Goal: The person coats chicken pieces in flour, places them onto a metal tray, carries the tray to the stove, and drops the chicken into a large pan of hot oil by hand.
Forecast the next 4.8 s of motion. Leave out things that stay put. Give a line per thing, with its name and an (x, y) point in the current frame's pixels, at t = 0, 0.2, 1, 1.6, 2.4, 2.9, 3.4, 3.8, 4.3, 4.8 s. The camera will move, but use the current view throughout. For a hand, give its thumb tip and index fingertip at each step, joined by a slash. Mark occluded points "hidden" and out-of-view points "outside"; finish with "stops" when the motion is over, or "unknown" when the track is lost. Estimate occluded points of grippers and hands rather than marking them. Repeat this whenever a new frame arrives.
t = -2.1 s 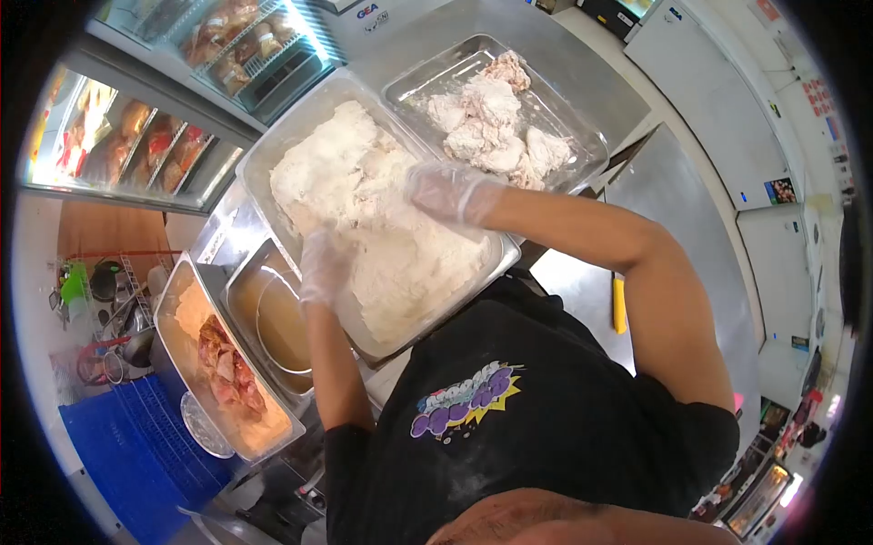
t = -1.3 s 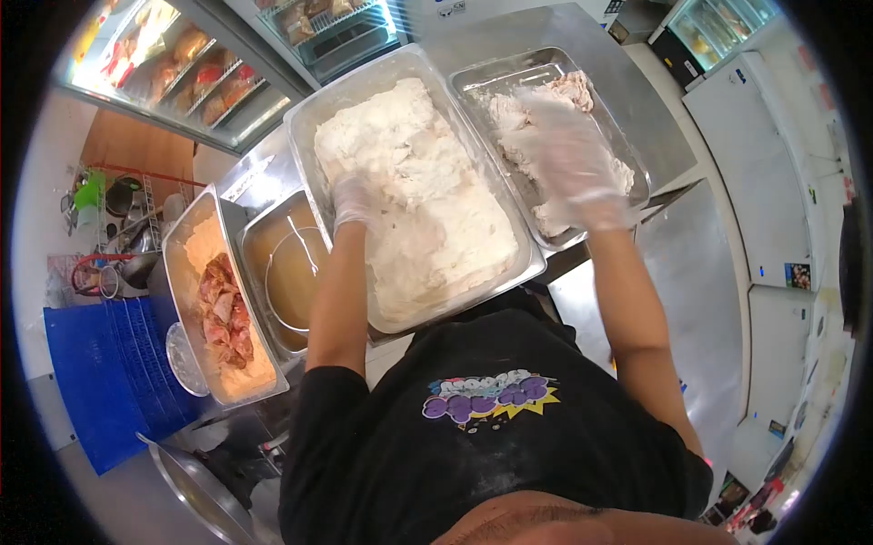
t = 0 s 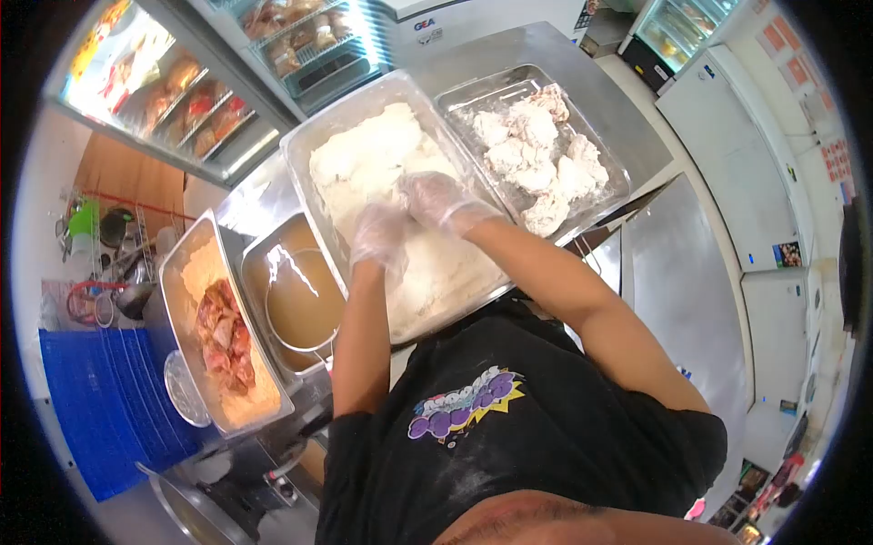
flour-coated chicken piece: (401, 199) (406, 197) (466, 112) stops
flour-coated chicken piece: hidden hidden hidden hidden (368, 218) (388, 191) (396, 210) (406, 221) (403, 231) (417, 147)
left hand: (382, 219)/(379, 222) (370, 232)/(364, 232) (410, 142)/(409, 135) (378, 218)/(373, 213) (361, 213)/(368, 207) (390, 210)/(391, 197) (402, 225)/(397, 212) (416, 232)/(405, 228) (420, 237)/(412, 230) (359, 166)/(343, 151)
right hand: (419, 188)/(417, 188) (428, 194)/(428, 192) (515, 123)/(515, 109) (417, 167)/(414, 154) (441, 139)/(445, 136) (398, 184)/(392, 180) (400, 214)/(394, 211) (418, 221)/(419, 221) (418, 236)/(419, 235) (427, 157)/(429, 144)

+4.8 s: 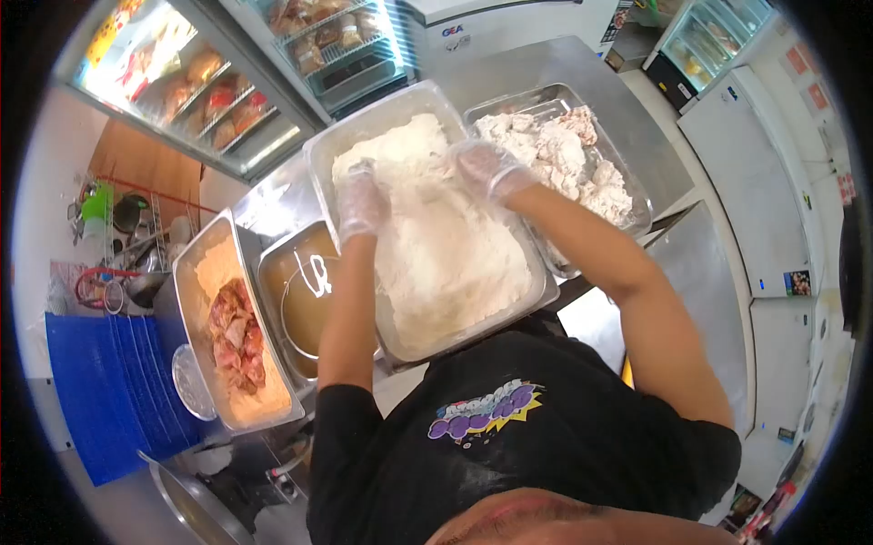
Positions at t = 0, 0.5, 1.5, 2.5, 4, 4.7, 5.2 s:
flour-coated chicken piece: (445, 163) (594, 183) hidden hidden hidden hidden hidden
flour-coated chicken piece: hidden hidden (377, 214) (415, 222) hidden hidden hidden
flour-coated chicken piece: hidden hidden hidden hidden (402, 172) (409, 209) (422, 238)
left hand: (384, 179)/(369, 162) (376, 169)/(373, 161) (392, 219)/(378, 220) (417, 234)/(407, 226) (381, 197)/(381, 187) (397, 219)/(389, 213) (411, 240)/(402, 216)
right hand: (454, 175)/(457, 162) (592, 162)/(607, 157) (445, 171)/(437, 157) (428, 221)/(426, 213) (431, 168)/(427, 162) (420, 215)/(425, 210) (435, 242)/(426, 230)

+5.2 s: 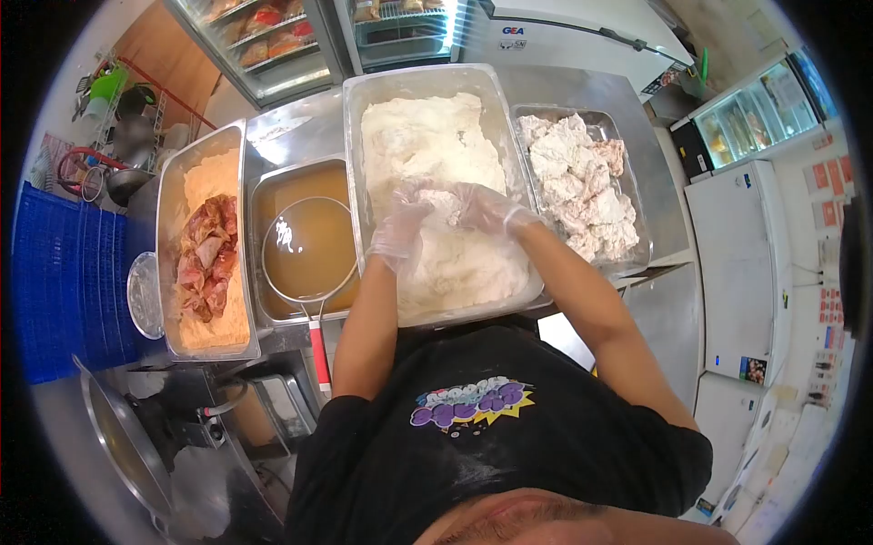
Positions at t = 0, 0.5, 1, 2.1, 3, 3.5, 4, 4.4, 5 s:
flour-coated chicken piece: (439, 207) (433, 209) (424, 194) (423, 201) (435, 189) (480, 111) (599, 154) (605, 155) hidden
flour-coated chicken piece: hidden hidden hidden hidden hidden (412, 138) (417, 144) (437, 175) (437, 197)
left hand: (431, 205)/(428, 179) (420, 223)/(408, 219) (423, 226)/(424, 227) (428, 226)/(425, 227) (416, 199)/(411, 201) (424, 172)/(424, 168) (425, 162)/(428, 143) (435, 193)/(432, 182) (429, 210)/(429, 209)
right hand: (451, 216)/(443, 202) (444, 219)/(448, 221) (435, 206)/(440, 201) (437, 200)/(441, 196) (448, 176)/(449, 175) (491, 121)/(492, 118) (618, 155)/(622, 151) (442, 185)/(435, 188) (449, 203)/(432, 184)

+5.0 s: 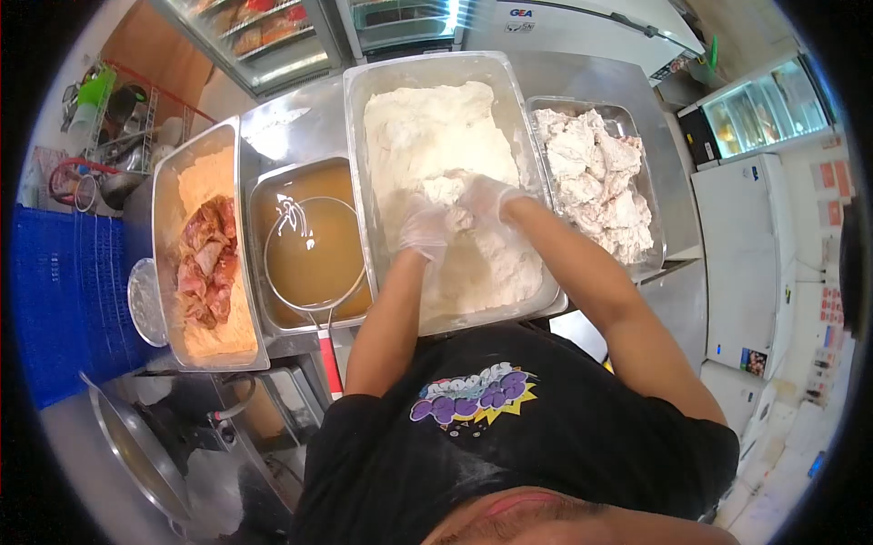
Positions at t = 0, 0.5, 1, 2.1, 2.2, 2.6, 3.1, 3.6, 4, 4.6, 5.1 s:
flour-coated chicken piece: (447, 195) (435, 189) (434, 199) (423, 190) (419, 189) (418, 198) (433, 188) (421, 185) (423, 190) (427, 182) (483, 128)
left hand: (440, 210)/(439, 208) (432, 208)/(431, 207) (427, 207)/(426, 206) (425, 216)/(420, 217) (423, 214)/(419, 215) (429, 227)/(418, 217) (428, 210)/(423, 213) (376, 179)/(399, 173) (376, 182)/(394, 181) (390, 177)/(404, 172) (429, 186)/(419, 184)
right hand: (459, 201)/(442, 181) (444, 205)/(442, 193) (444, 203)/(443, 198) (441, 200)/(442, 200) (438, 204)/(440, 202) (425, 212)/(427, 209) (451, 196)/(454, 187) (430, 205)/(437, 191) (434, 207)/(448, 198) (443, 188)/(444, 183) (487, 130)/(488, 128)

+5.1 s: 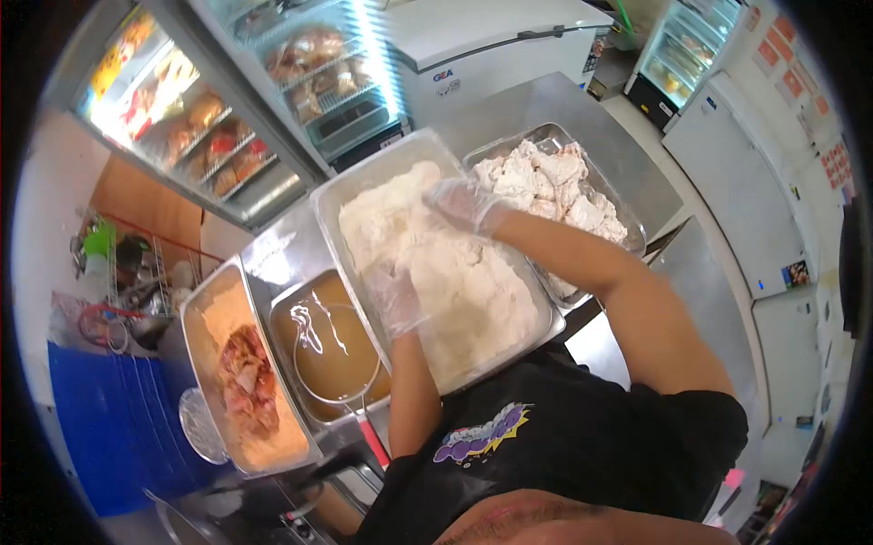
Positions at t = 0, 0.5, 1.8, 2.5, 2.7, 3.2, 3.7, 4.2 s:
flour-coated chicken piece: (435, 202) (516, 168) (505, 175) hidden hidden hidden hidden hidden
flour-coated chicken piece: hidden hidden (434, 237) (548, 178) stops
left hand: (406, 268)/(399, 269) (377, 230)/(369, 228) (431, 271)/(417, 262) (480, 258)/(472, 238) (445, 250)/(443, 247) (406, 295)/(402, 297) (391, 276)/(384, 272) (395, 268)/(391, 265)
right hand: (435, 203)/(436, 201) (544, 168)/(546, 162) (454, 226)/(457, 223) (595, 177)/(599, 161) (482, 205)/(477, 187) (426, 246)/(421, 233) (469, 295)/(460, 280) (455, 302)/(456, 285)

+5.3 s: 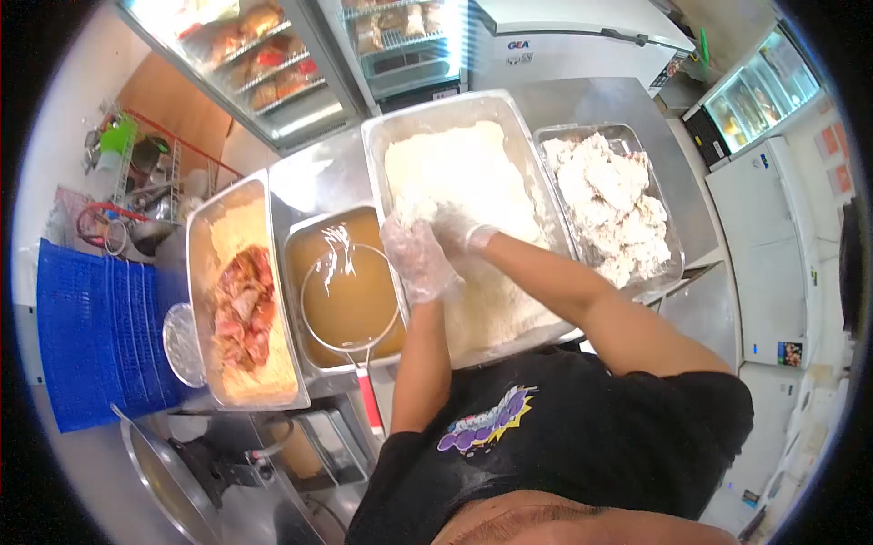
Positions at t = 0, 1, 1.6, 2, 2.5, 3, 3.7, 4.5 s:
flour-coated chicken piece: (408, 217) (410, 209) (419, 206) (460, 215) (505, 171) (609, 167) (587, 166) (587, 166)
left hand: (415, 223)/(402, 211) (412, 220)/(398, 208) (418, 217)/(414, 205) (460, 226)/(460, 214) (456, 235)/(451, 230) (451, 234)/(453, 239) (533, 285)/(530, 268) (444, 236)/(451, 238)
right hand: (428, 239)/(417, 219) (467, 194)/(469, 189) (447, 207)/(446, 202) (471, 213)/(465, 215) (501, 193)/(510, 184) (635, 175)/(629, 172) (540, 192)/(508, 184) (510, 219)/(509, 217)

